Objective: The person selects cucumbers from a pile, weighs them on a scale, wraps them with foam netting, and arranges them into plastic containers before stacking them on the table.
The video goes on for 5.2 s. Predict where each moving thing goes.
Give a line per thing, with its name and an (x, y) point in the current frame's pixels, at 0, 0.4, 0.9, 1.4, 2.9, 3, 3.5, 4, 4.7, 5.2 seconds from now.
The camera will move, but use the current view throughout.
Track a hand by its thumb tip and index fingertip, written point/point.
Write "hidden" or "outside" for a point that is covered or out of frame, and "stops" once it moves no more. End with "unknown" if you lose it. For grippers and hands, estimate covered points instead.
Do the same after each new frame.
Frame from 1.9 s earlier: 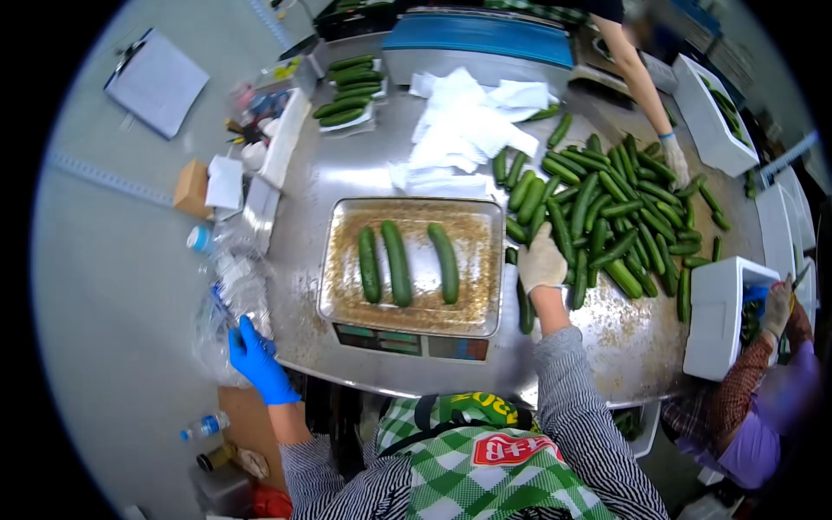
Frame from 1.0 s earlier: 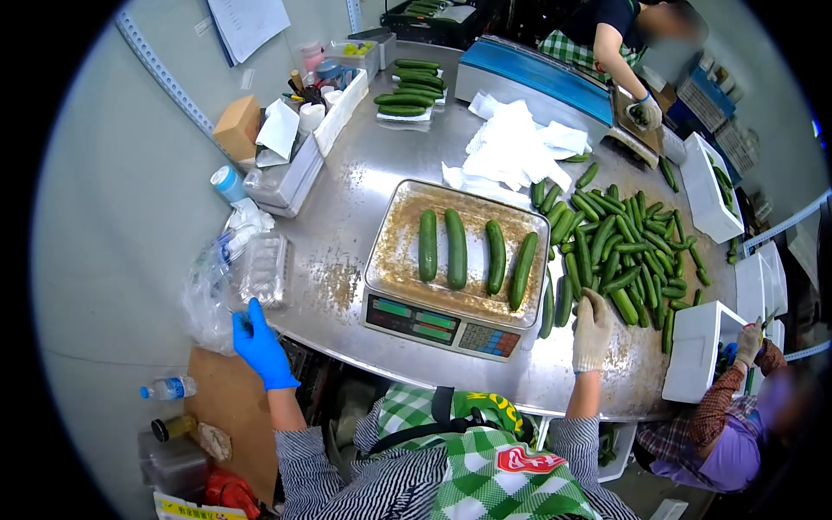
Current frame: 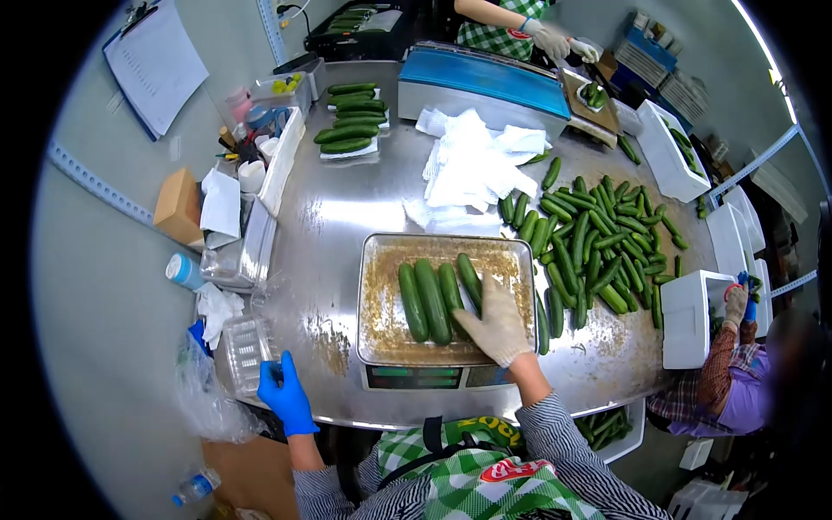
straight green cucumber: (412, 302) (412, 302) (412, 302) (412, 302) (521, 284) (523, 285) (420, 329) (469, 286) (469, 297) (469, 297)
long green cucumber: (433, 302) (433, 302) (434, 296) (486, 305) (479, 281) (481, 283) (414, 286) (447, 264) (471, 263) (471, 263)
slim curved green cucumber: (452, 299) (450, 275) (450, 275) (450, 275) (509, 284) (512, 285) (424, 308) (450, 293) (477, 276) (477, 276)
thick dark green cucumber: (473, 286) (484, 269) (508, 314) stops
clear plastic tray: (260, 341) (278, 304) (286, 302) (276, 307) (362, 311) (400, 308) (413, 315) (424, 322) (404, 309) (417, 307)
white foam net: hidden hidden hidden hidden hidden hidden (463, 175) (463, 175) (453, 174) (438, 337)
left hand: (283, 353)/(285, 374) (283, 339)/(282, 357) (279, 331)/(278, 351) (271, 341)/(270, 360) (370, 349)/(363, 349) (382, 347)/(381, 345) (414, 347)/(423, 333) (393, 350)/(398, 347) (372, 352)/(388, 336) (407, 332)/(391, 326)
right hand: (461, 312)/(490, 271) (477, 309)/(485, 278) (439, 333)/(452, 301) (525, 296)/(521, 288) (550, 287)/(495, 253) (554, 285)/(496, 252) (441, 339)/(425, 285) (478, 311)/(470, 252) (462, 183)/(455, 174) (463, 349)/(460, 328)

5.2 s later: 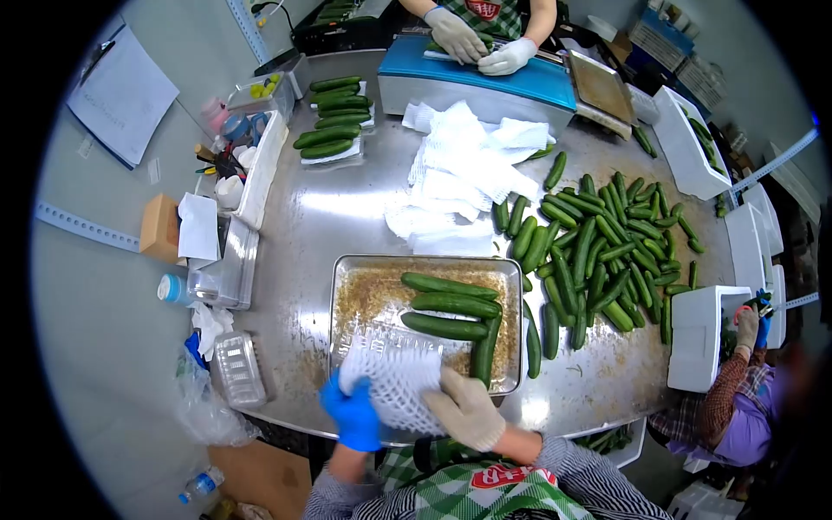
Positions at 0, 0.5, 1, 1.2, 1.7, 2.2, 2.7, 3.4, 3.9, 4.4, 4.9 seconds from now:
long green cucumber: (449, 286) (449, 286) (449, 286) (449, 286) (449, 286) (449, 286) (449, 286) (449, 286) (449, 286) (440, 289) (415, 315)
slim curved green cucumber: (455, 304) (455, 304) (455, 304) (451, 303) (451, 292) (418, 328) (475, 367) (489, 371) (371, 359) (381, 361) (381, 361)
clear plastic tray: (381, 344) (380, 374) (384, 359) (383, 367) (376, 364) (378, 364) (378, 364) (378, 364) (381, 358) (387, 366) (389, 364)
white foam net: (394, 386) (388, 338) (384, 357) (382, 368) (380, 364) stops
left hand: (369, 373)/(355, 364) (364, 383)/(361, 366) (356, 386)/(358, 376) (356, 389)/(361, 378) (359, 388)/(365, 378) (448, 364)/(437, 342) (478, 398)/(459, 380) (479, 408)/(471, 385) (364, 394)/(369, 376) (368, 391)/(367, 381) (368, 391)/(368, 384)
right hand: (422, 398)/(424, 371) (395, 367)/(387, 352) (375, 395)/(378, 380) (466, 336)/(471, 314) (506, 295)/(505, 292) (440, 375)/(441, 351) (496, 335)/(492, 334) (518, 364)/(488, 352) (375, 378)/(376, 341) (462, 305)/(463, 280) (445, 325)/(424, 322)

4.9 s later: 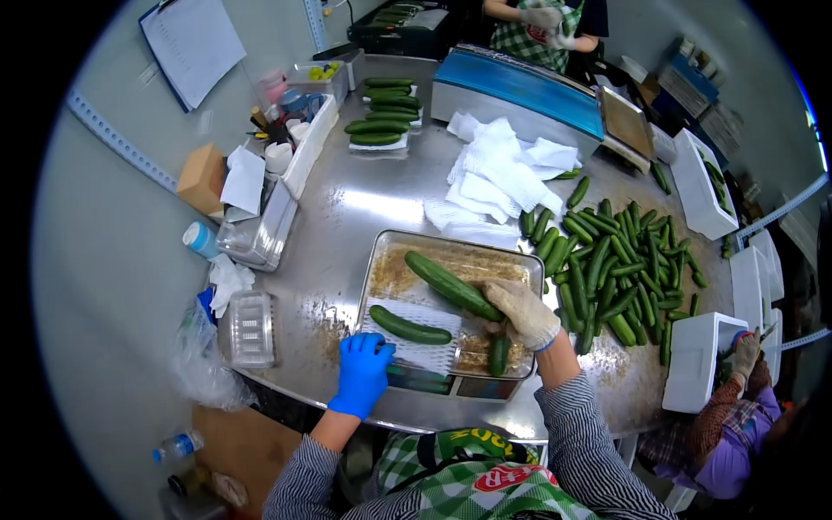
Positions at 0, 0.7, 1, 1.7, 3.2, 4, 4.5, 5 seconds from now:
long green cucumber: (452, 286) (478, 311) (518, 335) (577, 375) (613, 351) (633, 301) hidden hidden
right hand: (489, 284)/(463, 289) (492, 341)/(487, 313) (530, 367)/(554, 347) (584, 409)/(602, 402) (634, 383)/(617, 369) (628, 313)/(642, 317) unknown

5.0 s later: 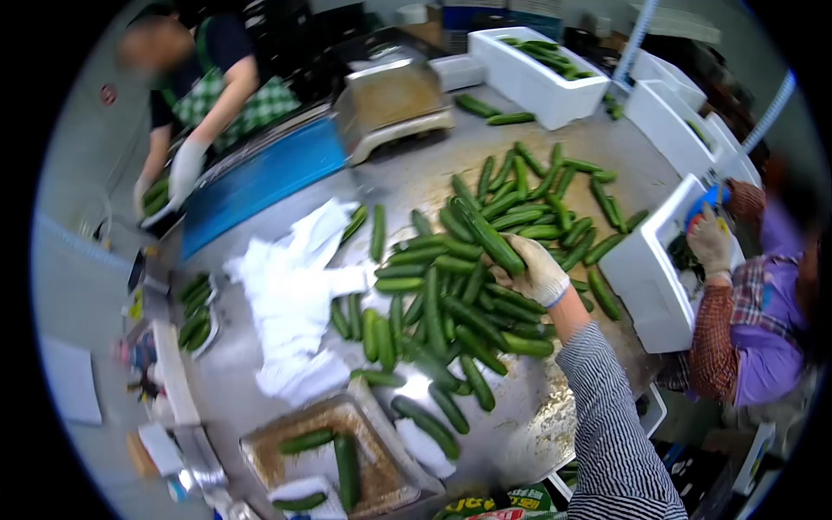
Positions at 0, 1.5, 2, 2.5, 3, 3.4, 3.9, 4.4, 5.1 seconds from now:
straight green cucumber: (307, 441) (307, 441) (307, 441) (287, 476) (295, 468) stops
thick dark green cucumber: (347, 471) (347, 471) (347, 471) (347, 471) (347, 471) (347, 471) (345, 473) (371, 448) (377, 483)
slightly curved green cucumber: (487, 235) (310, 490) (286, 473) (299, 485) stops
left hand: outside/(305, 516) outside/(308, 518) (309, 512)/(302, 508) (311, 505)/(273, 503) (314, 514)/(299, 507) outside outside/(247, 519) (307, 516)/(271, 506) (302, 475)/(336, 469)
right hand: (513, 235)/(488, 238) (306, 513)/(308, 487) (288, 494)/(277, 474) (287, 506)/(274, 492) outside/(300, 515) (361, 490)/(347, 486) (335, 510)/(333, 485) (376, 477)/(364, 460) (398, 487)/(380, 487)

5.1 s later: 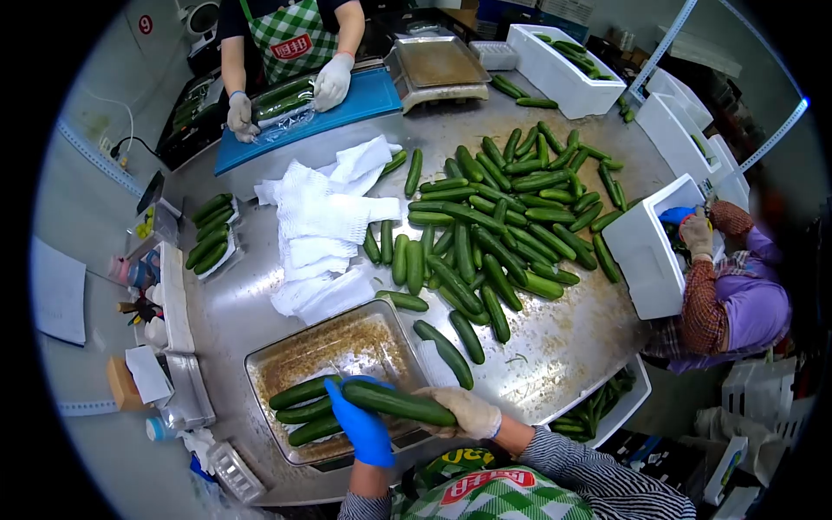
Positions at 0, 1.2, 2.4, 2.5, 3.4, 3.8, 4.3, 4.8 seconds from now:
thick dark green cucumber: (398, 403) (361, 425) (280, 443) (291, 448) (312, 492) (302, 418) (305, 400) (305, 400)
green cucumber: hidden (382, 349) (303, 408) (295, 419) (324, 492) (383, 418) (470, 357) (480, 290)
left hand: (325, 383)/(362, 378) (396, 427)/(387, 420) (299, 452)/(281, 434) (306, 454)/(288, 437) (330, 496)/(324, 487) (302, 441)/(281, 421) (228, 459)/(226, 450) (252, 475)/(247, 467)
right hand: (429, 396)/(405, 401) (387, 337)/(387, 351) (321, 404)/(326, 396) (315, 414)/(318, 401) (332, 488)/(309, 453) (379, 440)/(379, 411) (465, 358)/(465, 344) (482, 304)/(492, 275)

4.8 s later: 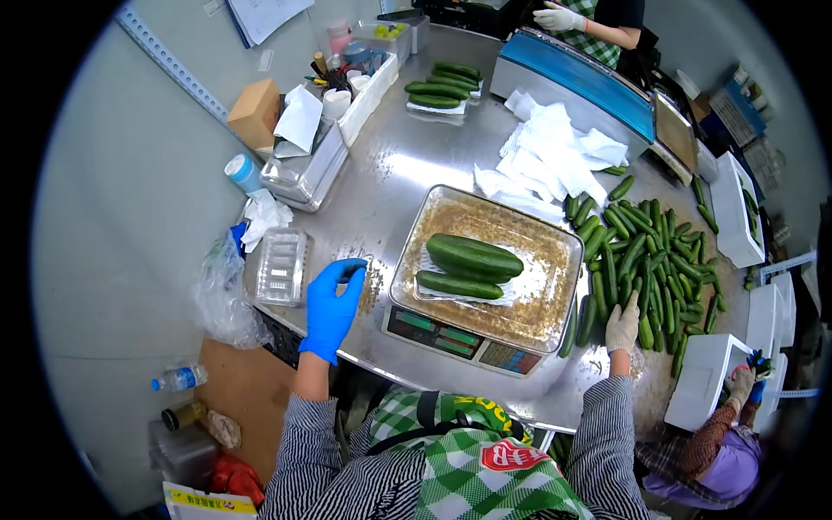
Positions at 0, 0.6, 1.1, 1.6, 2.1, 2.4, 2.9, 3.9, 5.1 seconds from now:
slim curved green cucumber: (459, 286) (453, 286) (468, 297) (531, 347) (602, 359) (629, 407) (658, 421) hidden hidden
green cucumber: hidden hidden hidden hidden hidden hidden hidden (633, 321) (622, 293)
dark green cucumber: hidden hidden hidden hidden hidden (677, 327) (677, 327) (676, 328) (636, 338)
left hand: (359, 273)/(361, 262) (431, 294)/(433, 269) (433, 298)/(436, 280) (496, 355)/(500, 353) (591, 380)/(594, 358) (613, 405)/(615, 390) (634, 393)/(633, 381) (635, 343)/(629, 340) (633, 321)/(627, 316)
right hand: (618, 305)/(638, 292) (469, 303)/(473, 285) (492, 315)/(515, 283) (565, 351)/(557, 320) (621, 376)/(615, 344) (640, 406)/(631, 399) (667, 422)/(657, 415) (684, 332)/(680, 332) (666, 358)/(647, 345)

